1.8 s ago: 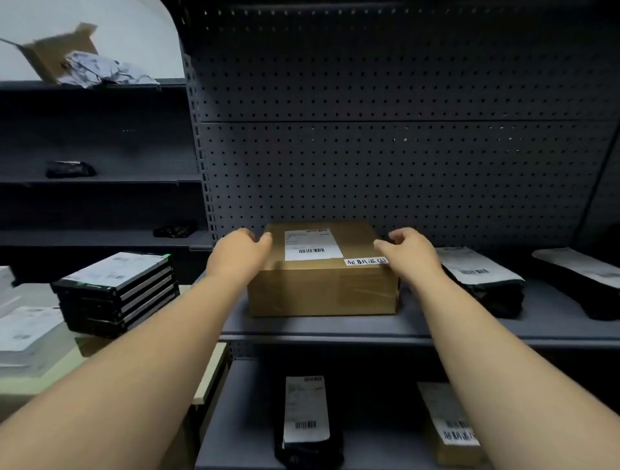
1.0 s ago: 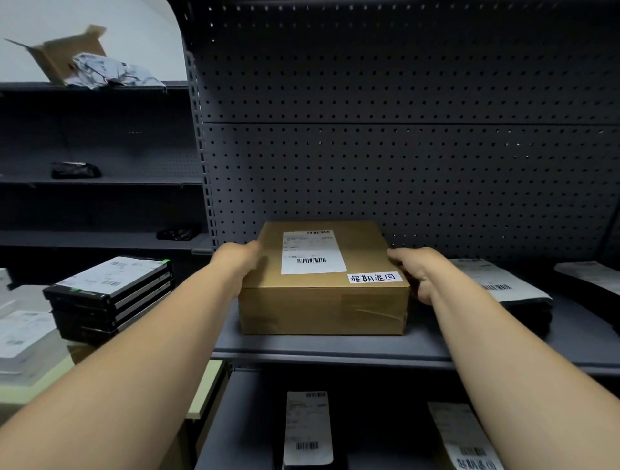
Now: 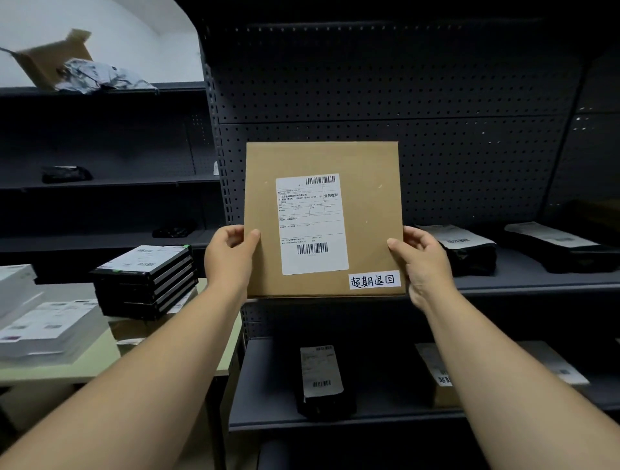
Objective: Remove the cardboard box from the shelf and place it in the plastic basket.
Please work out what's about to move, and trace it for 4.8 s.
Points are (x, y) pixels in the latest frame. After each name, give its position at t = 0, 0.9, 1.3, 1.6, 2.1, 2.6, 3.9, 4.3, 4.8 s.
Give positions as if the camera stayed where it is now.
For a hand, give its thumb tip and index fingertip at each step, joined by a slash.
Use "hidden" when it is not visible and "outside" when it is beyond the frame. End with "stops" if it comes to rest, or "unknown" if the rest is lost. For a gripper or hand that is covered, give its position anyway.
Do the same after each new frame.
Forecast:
flat cardboard box with large shipping label: (324, 219) (593, 243) outside outside outside outside outside outside outside
left hand: (254, 226)/(248, 226) (490, 229)/(481, 229) outside outside outside outside outside outside outside
right hand: (388, 240)/(398, 227) outside outside outside unknown

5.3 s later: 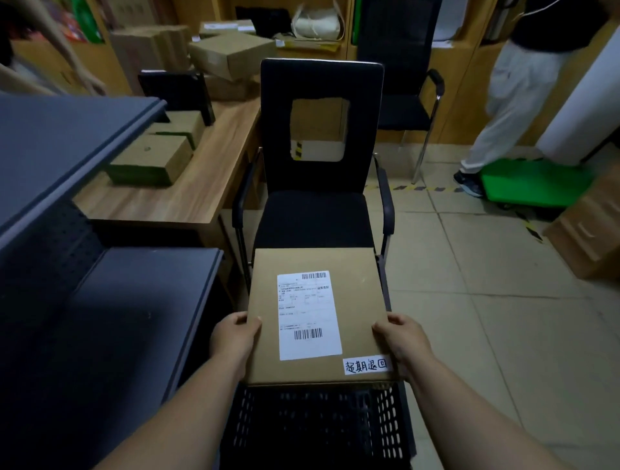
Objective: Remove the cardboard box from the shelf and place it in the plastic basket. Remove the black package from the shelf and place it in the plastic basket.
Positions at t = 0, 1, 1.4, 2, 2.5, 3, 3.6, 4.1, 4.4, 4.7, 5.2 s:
flat cardboard box with large shipping label: (319, 316) (318, 326) (316, 325) (316, 328) (315, 329) (315, 335) stops
left hand: (257, 313)/(253, 311) (279, 331)/(277, 326) (281, 328)/(280, 324) (281, 330)/(279, 327) (280, 330)/(273, 328) (294, 306)/(286, 298) (299, 264)/(293, 258) (306, 300)/(291, 291) (258, 458)/(229, 435) unknown
right hand: (373, 324)/(374, 315) (357, 336)/(354, 330) (350, 333)/(349, 328) (347, 334)/(351, 330) (347, 335)/(352, 331) (339, 313)/(346, 301) (328, 272)/(333, 260) (351, 298)/(355, 265) (329, 411)/(327, 351) outside unknown

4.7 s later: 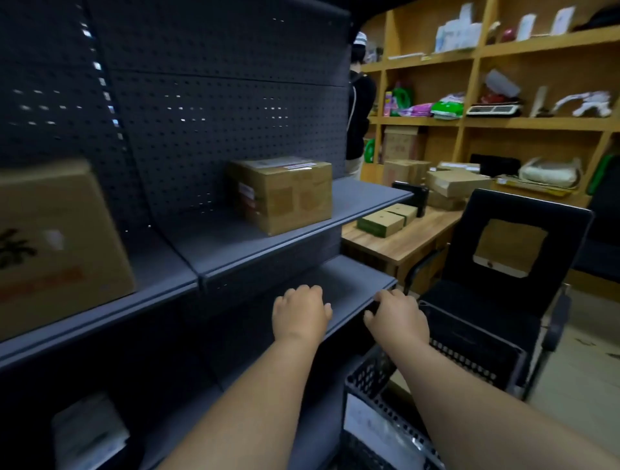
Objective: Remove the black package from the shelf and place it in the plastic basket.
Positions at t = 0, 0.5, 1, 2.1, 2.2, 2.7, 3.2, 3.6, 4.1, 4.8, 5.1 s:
left hand: (328, 297)/(318, 293) outside/(46, 459) unknown
right hand: (367, 303)/(374, 292) (128, 464)/(161, 416) outside unknown

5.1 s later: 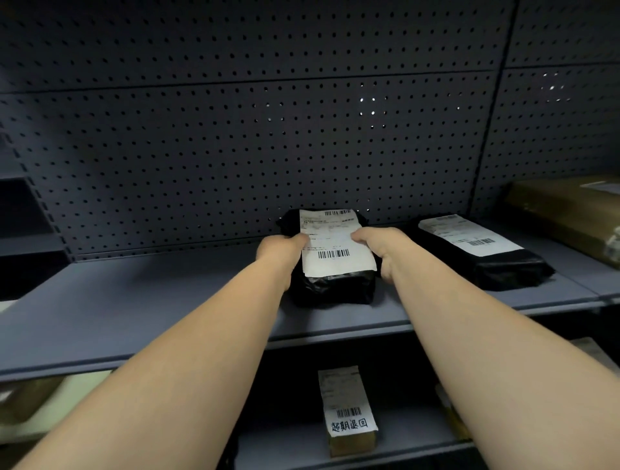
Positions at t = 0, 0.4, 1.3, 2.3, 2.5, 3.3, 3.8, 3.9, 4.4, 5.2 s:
left hand: (306, 238)/(308, 244) (305, 232)/(294, 225) (300, 238)/(289, 226) (300, 251)/(295, 256) (301, 242)/(294, 254) (336, 220)/(315, 217) (428, 220)/(403, 219) (444, 221)/(420, 220) (460, 216)/(440, 233) (455, 224)/(458, 240)
right hand: (349, 241)/(348, 240) (356, 241)/(352, 234) (363, 241)/(357, 226) (342, 251)/(343, 253) (343, 245)/(348, 251) (371, 231)/(367, 222) (475, 219)/(463, 210) (492, 219)/(479, 210) (512, 223)/(504, 223) (495, 236)/(496, 238)

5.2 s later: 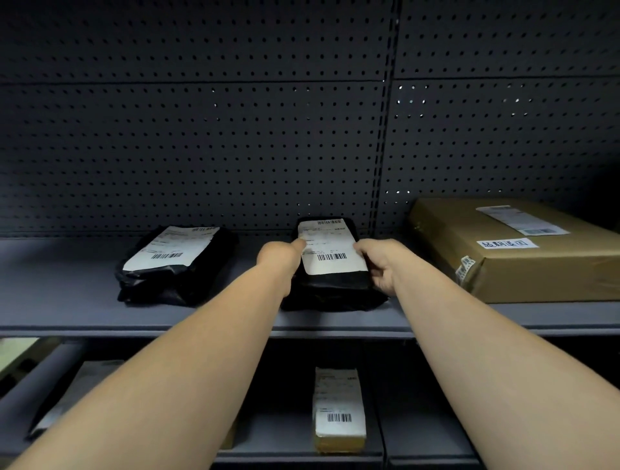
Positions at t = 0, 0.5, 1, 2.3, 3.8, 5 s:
long black plastic package with white label: (332, 263) (327, 245) (323, 243) (322, 254) (327, 270) (327, 270)
left hand: (303, 237)/(301, 254) (295, 240)/(298, 238) (285, 246)/(288, 239) (290, 236)/(290, 239) (311, 237)/(300, 235) (479, 219)/(454, 224)
right hand: (350, 253)/(349, 255) (354, 245)/(355, 236) (350, 252)/(357, 238) (343, 246)/(349, 246) (355, 240)/(356, 230) (563, 221)/(551, 210)

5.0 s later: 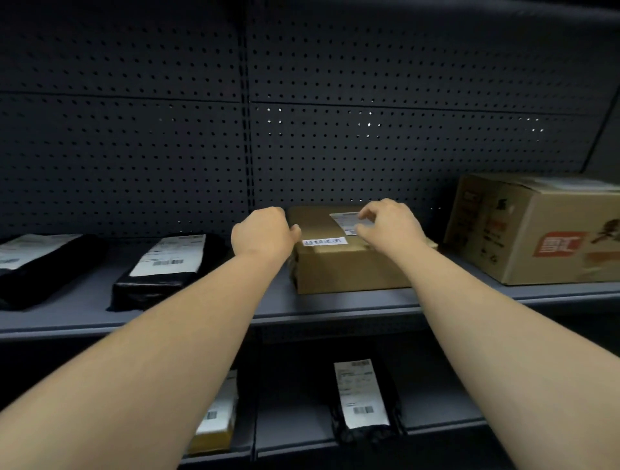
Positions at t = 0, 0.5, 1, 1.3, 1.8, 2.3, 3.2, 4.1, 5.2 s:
taped cardboard box with narrow shipping label: (351, 248) (351, 248) (361, 245) (361, 245) (359, 245) (359, 216) (353, 224) outside outside
left hand: (293, 220)/(280, 224) (306, 222)/(294, 230) (309, 219)/(297, 233) (305, 226)/(293, 238) (297, 230)/(299, 237) (294, 221)/(278, 211) (273, 242)/(265, 232) (504, 340)/(495, 324) outside
right hand: (358, 220)/(357, 212) (402, 220)/(404, 215) (406, 223)/(412, 230) (404, 227)/(410, 234) (403, 231)/(412, 238) (416, 230)/(419, 221) (426, 246)/(433, 228) outside outside

